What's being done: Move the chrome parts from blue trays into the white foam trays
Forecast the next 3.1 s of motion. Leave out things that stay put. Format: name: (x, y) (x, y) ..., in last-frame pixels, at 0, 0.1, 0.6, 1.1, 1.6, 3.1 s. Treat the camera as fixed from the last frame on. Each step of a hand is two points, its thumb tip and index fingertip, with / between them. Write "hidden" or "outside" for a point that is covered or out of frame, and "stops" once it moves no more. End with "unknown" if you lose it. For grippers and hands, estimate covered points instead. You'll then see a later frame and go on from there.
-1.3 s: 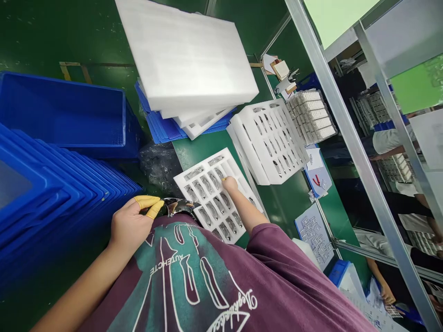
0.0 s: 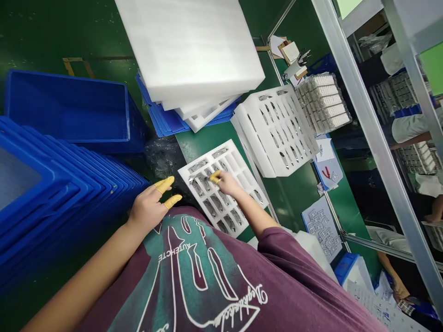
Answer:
curved chrome part: (204, 176) (219, 165) (231, 164) (231, 162) hidden hidden
left hand: (176, 195)/(174, 184) (174, 197)/(174, 186) (162, 203)/(165, 198) (138, 214)/(144, 208) outside unknown
right hand: (211, 178)/(211, 179) (222, 170)/(221, 171) (236, 171)/(235, 171) (234, 172)/(234, 173) unknown

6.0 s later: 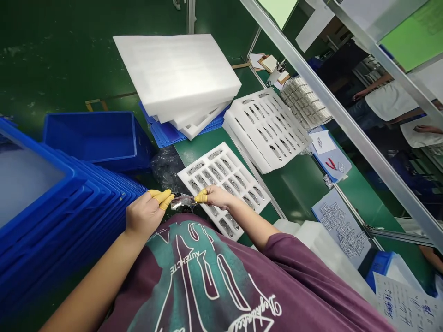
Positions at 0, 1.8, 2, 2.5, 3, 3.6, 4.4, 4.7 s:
curved chrome part: (183, 200) (228, 192) hidden hidden hidden hidden hidden hidden
curved chrome part: outside outside outside outside outside (126, 191) (230, 160) (231, 160)
left hand: (169, 196)/(169, 192) outside outside outside outside (104, 200)/(101, 202) (132, 233)/(136, 226) (144, 228)/(145, 222)
right hand: (190, 202)/(193, 202) (232, 192)/(235, 188) (211, 192)/(214, 189) (141, 192)/(147, 186) (116, 204)/(124, 200) (144, 201)/(148, 200) (233, 165)/(232, 166) (236, 168)/(236, 167)

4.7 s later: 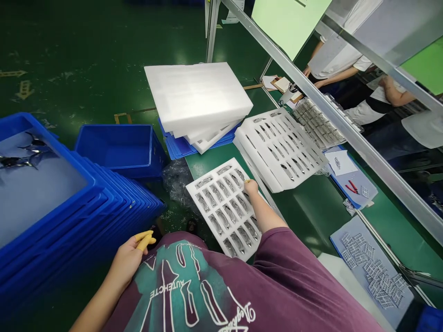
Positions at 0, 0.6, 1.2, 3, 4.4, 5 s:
white foam tray: (198, 94) (198, 94) (198, 94) (201, 98) (236, 192) (235, 196)
left hand: (150, 240)/(152, 234) (151, 241)/(152, 237) (150, 238)/(153, 234) (101, 247)/(109, 241) (178, 193)/(178, 187) (187, 206)/(188, 206)
right hand: (245, 184)/(246, 183) (246, 184)/(246, 185) (245, 185)/(249, 181) (160, 113)/(161, 123) (233, 254)/(225, 256) (243, 249)/(245, 245)

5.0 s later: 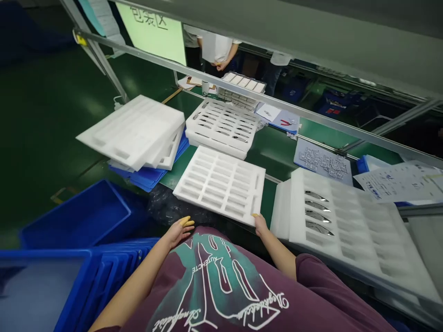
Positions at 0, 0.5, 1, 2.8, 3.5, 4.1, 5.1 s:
curved chrome part: hidden hidden outside (188, 194) stops
curved chrome part: outside outside outside outside (179, 207) (170, 203) (209, 194)
left hand: (190, 218)/(191, 218) (161, 261)/(168, 247) outside (13, 293)/(24, 304) (169, 211)/(173, 215) (158, 219)/(162, 210) unknown

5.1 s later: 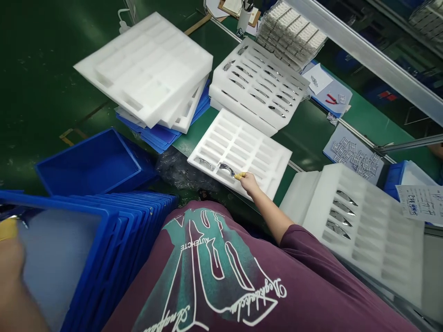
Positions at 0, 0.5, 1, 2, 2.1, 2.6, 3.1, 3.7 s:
curved chrome part: (17, 215) (17, 215) (17, 215) (16, 205) (16, 204) (199, 185) (247, 186) (245, 187)
right hand: (234, 175)/(236, 179) (234, 183)/(234, 187) (236, 181)/(235, 183) (206, 189)/(205, 189) (201, 191)/(199, 189) (212, 189)/(212, 189) (253, 193)/(252, 194) (255, 196)/(251, 197)

